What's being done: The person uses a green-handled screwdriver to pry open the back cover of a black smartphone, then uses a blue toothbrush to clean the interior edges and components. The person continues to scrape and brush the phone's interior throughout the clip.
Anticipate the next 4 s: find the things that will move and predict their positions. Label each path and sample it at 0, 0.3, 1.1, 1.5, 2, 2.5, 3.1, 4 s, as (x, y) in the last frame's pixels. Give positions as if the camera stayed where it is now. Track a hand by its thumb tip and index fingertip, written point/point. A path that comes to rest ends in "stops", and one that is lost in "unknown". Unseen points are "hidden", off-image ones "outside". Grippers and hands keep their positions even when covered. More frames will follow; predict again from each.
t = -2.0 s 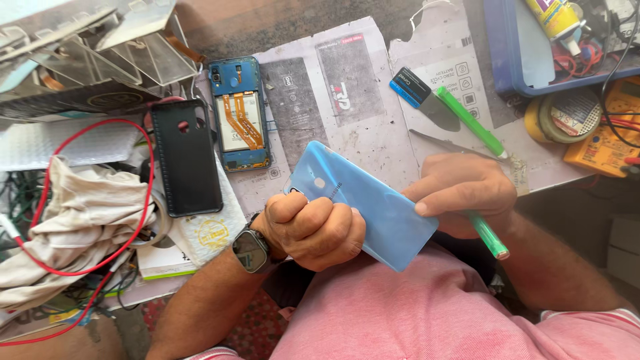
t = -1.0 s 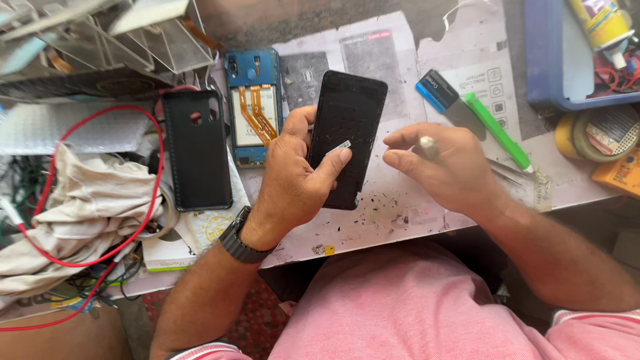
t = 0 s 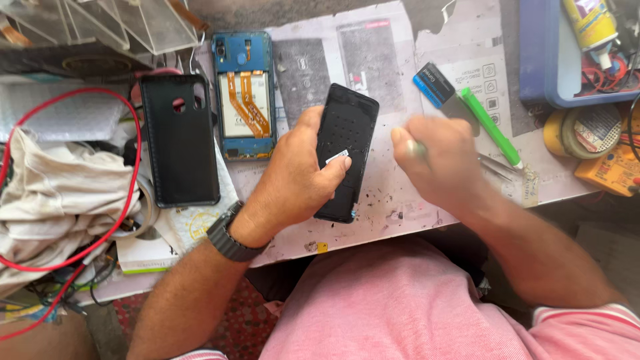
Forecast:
phone back cover, blue outside and black inside: (343, 152) (344, 141) (341, 139) (340, 141) (338, 137) (333, 127) (300, 119) (297, 131)
green-handled screwdriver: (413, 150) (413, 171) (454, 146) stops
metal tweezers: (494, 166) (478, 151) (452, 127) (498, 136) (395, 170) (450, 150) hidden hidden
left hand: (346, 157)/(337, 117) (341, 157)/(322, 102) (338, 157)/(341, 127) (337, 156)/(341, 125) (334, 156)/(339, 127) (329, 147)/(338, 114) (304, 110)/(289, 69) (288, 109)/(284, 95)
right hand: (388, 134)/(409, 147) (423, 183)/(423, 162) (480, 157)/(480, 141) (483, 153)/(490, 133) (382, 171)/(392, 160) (420, 146)/(424, 132) (437, 151)/(439, 135) (365, 235)/(367, 227)

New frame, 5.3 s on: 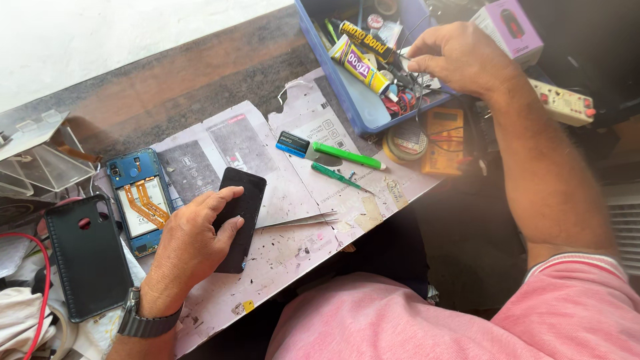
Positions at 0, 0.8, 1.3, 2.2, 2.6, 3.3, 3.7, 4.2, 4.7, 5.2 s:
phone back cover, blue outside and black inside: (236, 220) (238, 210) (233, 209) (229, 200) (229, 203) (231, 201) (233, 202) (233, 218) (225, 212) (234, 223)
blue toothbrush: hidden hidden hidden hidden (378, 66) (378, 66) (371, 81) (359, 56) (313, 228) (297, 208)
yellow T7000 glue tube: (360, 67) (395, 43) (415, 39) (415, 39) (415, 39) (415, 39) hidden hidden hidden hidden
pale blue flat panel: (362, 98) (362, 98) (362, 98) (356, 66) (391, 27) (435, 12) (437, 31) (437, 31) hidden hidden
left hand: (241, 221)/(239, 190) (241, 211)/(239, 180) (237, 208)/(235, 177) (231, 201)/(228, 172) (232, 204)/(230, 174) (234, 203)/(231, 174) (237, 203)/(234, 173) (238, 214)/(237, 186) (231, 215)/(225, 182) (241, 229)/(235, 199)
right hand: (416, 64)/(417, 57) (402, 72)/(416, 53) (421, 37)/(425, 27) (361, 83)/(381, 59) (408, 19)/(423, 12) (425, 20)/(441, 5) (367, 74)/(373, 62) (365, 50)/(370, 42) (318, 224)/(313, 209) (320, 215)/(302, 194)

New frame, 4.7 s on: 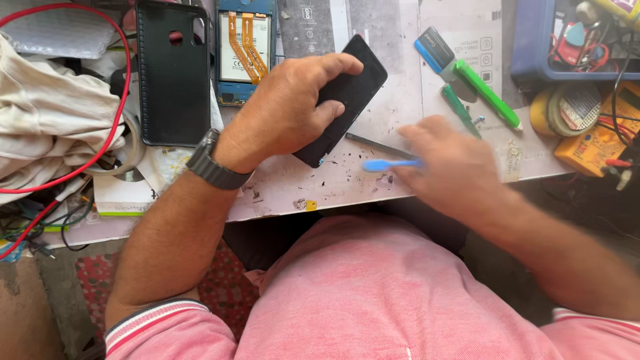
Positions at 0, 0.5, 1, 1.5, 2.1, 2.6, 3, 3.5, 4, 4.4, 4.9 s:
phone back cover, blue outside and black inside: (338, 102) (334, 119) (338, 120) (333, 118) (343, 117) (345, 122) (348, 120) stops
blue toothbrush: (412, 164) (411, 133) (361, 144) (362, 153) (417, 97) stops
left hand: (342, 108)/(356, 67) (339, 129)/(348, 92) (341, 134)/(352, 90) (338, 127)/(348, 85) (342, 122)/(356, 82) (343, 127)/(356, 99) (341, 137)/(355, 101) (341, 137)/(351, 104) (340, 137)/(352, 106) (337, 133)/(349, 105) (336, 129)/(352, 100)
right hand: (413, 161)/(417, 143) (430, 153)/(425, 121) (396, 150)/(375, 116) (401, 173)/(382, 148) (368, 161)/(371, 135) (352, 156)/(349, 145) (350, 162)/(341, 150) (361, 164)/(354, 146) (352, 165)/(341, 145) (356, 166)/(351, 161) (344, 144)/(334, 133)

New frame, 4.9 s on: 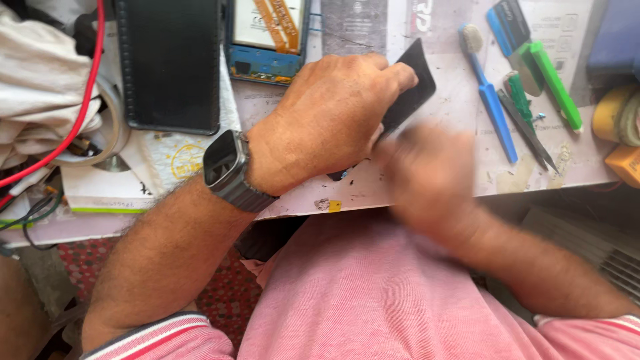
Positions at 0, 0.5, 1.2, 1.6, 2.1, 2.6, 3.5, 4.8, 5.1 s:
phone back cover, blue outside and black inside: (394, 104) (392, 103) (389, 105) (386, 107) (387, 105) (390, 107) (391, 109) (405, 64) (389, 130)
left hand: (374, 118)/(402, 84) (375, 119)/(407, 77) (371, 122)/(402, 76) (370, 124)/(401, 76) (370, 121)/(399, 78) (373, 122)/(404, 77) (369, 107)/(405, 78) (401, 48)/(375, 35) (395, 120)/(414, 89)
right hand: (387, 142)/(378, 127) (414, 133)/(412, 129) (410, 120)/(411, 112) (405, 117)/(406, 109) (414, 136)/(409, 133) (410, 146)/(413, 145) (385, 180)/(387, 181) (358, 245)/(353, 210) (397, 211)/(394, 195)

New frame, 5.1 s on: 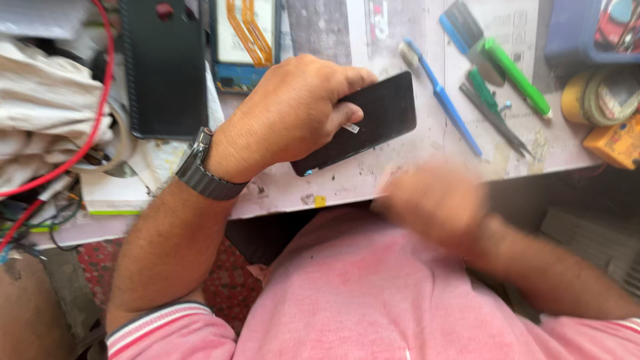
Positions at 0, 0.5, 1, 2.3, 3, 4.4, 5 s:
phone back cover, blue outside and black inside: (358, 123) (364, 123) (371, 114) (374, 114) (374, 112) (364, 115) (363, 118)
left hand: (362, 113)/(376, 84) (359, 118)/(355, 96) (357, 118)/(364, 106) (356, 119)/(370, 104) (358, 114)/(369, 100) (363, 135)/(370, 101) (362, 138)/(363, 105)
right hand: (377, 198)/(370, 182) (391, 169)/(378, 154) (406, 158)/(379, 145) (405, 159)/(366, 144) (404, 157)/(363, 143) (399, 143)/(396, 115) (392, 133)/(387, 110)

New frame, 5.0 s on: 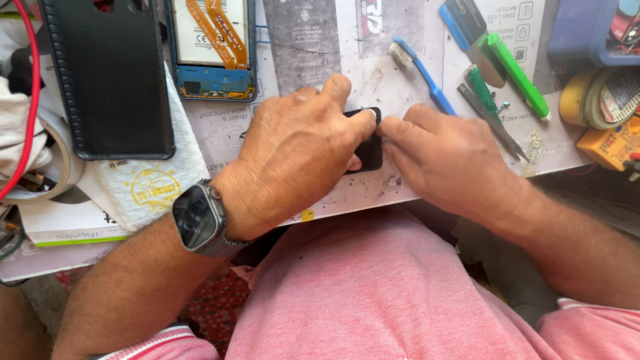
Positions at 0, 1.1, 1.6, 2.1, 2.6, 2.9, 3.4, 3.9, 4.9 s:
right hand: (389, 157)/(384, 132) (380, 157)/(379, 136) (382, 159)/(382, 138) (381, 160)/(379, 139) (383, 162)/(380, 141) (381, 162)/(380, 142) (388, 172)/(383, 154) (388, 178)/(382, 151) (389, 187)/(386, 167)

